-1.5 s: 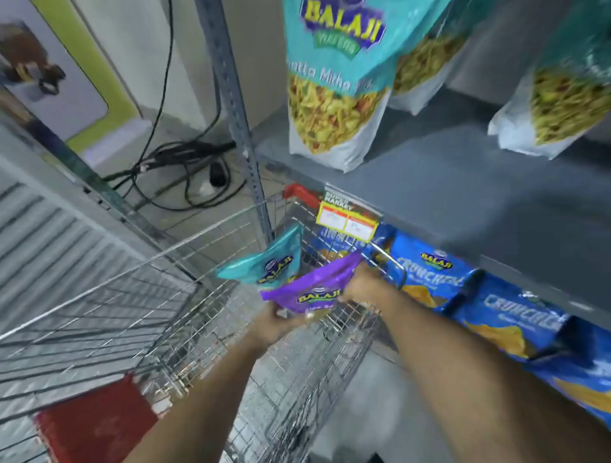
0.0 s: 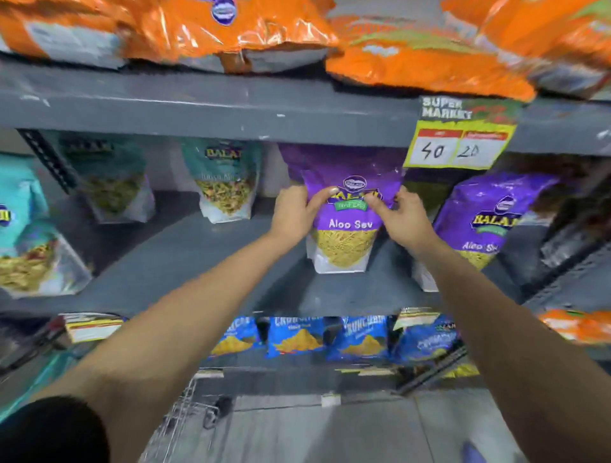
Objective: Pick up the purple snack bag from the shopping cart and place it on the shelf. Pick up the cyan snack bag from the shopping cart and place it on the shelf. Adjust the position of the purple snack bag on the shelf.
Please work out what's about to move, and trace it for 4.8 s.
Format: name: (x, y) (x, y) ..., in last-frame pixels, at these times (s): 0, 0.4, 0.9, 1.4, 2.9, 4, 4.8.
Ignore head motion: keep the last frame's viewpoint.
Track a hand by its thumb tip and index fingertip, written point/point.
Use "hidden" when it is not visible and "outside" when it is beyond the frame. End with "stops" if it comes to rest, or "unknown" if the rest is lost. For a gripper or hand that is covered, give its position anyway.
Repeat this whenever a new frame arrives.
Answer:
purple Balaji Aloo Sev snack bag: (347, 210) (345, 210) (270, 257) (191, 306) (191, 306) (276, 210) hidden
cyan Balaji snack bag: (40, 380) (40, 380) (40, 380) (19, 416) (162, 206) (156, 222) (156, 222)
left hand: (335, 185)/(309, 215) (303, 201)/(289, 195) (32, 451)/(23, 460) outside/(4, 422) (131, 179)/(126, 171) (200, 282)/(189, 294) (316, 283)/(304, 265)
right hand: (366, 195)/(370, 199) (354, 207)/(382, 202) (97, 384)/(111, 378) (50, 388)/(61, 386) (203, 192)/(212, 183) (277, 279)/(280, 274) (330, 283)/(347, 257)

